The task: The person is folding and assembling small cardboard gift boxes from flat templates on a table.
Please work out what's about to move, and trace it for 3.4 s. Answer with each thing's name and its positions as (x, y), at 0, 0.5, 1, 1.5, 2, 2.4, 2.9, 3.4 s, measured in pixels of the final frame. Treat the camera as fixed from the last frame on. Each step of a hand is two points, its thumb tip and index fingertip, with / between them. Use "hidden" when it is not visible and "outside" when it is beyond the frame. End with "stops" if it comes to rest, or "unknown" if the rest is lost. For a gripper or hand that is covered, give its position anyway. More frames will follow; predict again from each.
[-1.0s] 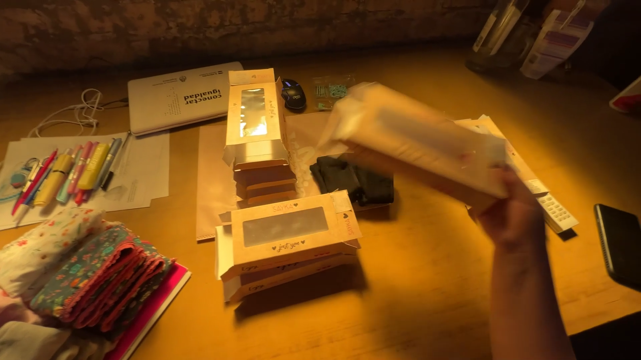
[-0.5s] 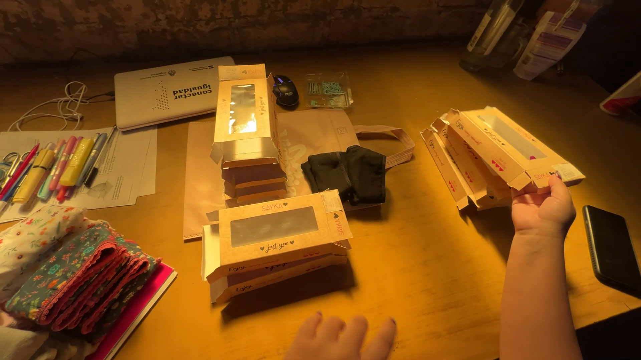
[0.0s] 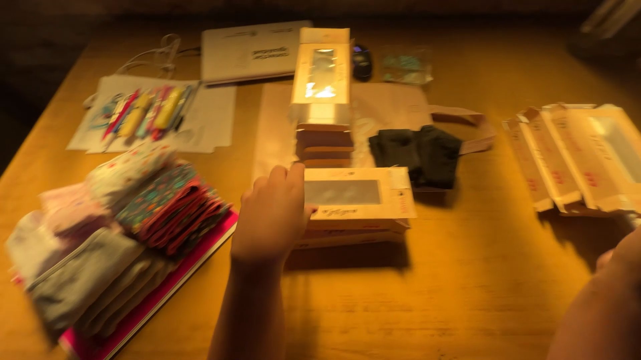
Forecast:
cardboard gift box with window: (346, 196) (344, 199) (408, 169) outside (616, 144) stops
cardboard gift box with window: (346, 236) (346, 236) (346, 236) (344, 221) (337, 217) (336, 220) (626, 116) outside
left hand: (309, 210)/(299, 183) (287, 188)/(276, 191) (291, 184)/(289, 183) (286, 199)/(275, 204) (283, 193)/(269, 204) (287, 190)/(272, 192) (272, 184)/(257, 174) (257, 181)/(245, 172)
right hand: outside (400, 204)/(402, 200) (484, 198)/(493, 186) outside (511, 222)/(515, 202) (388, 224)/(388, 218) outside outside

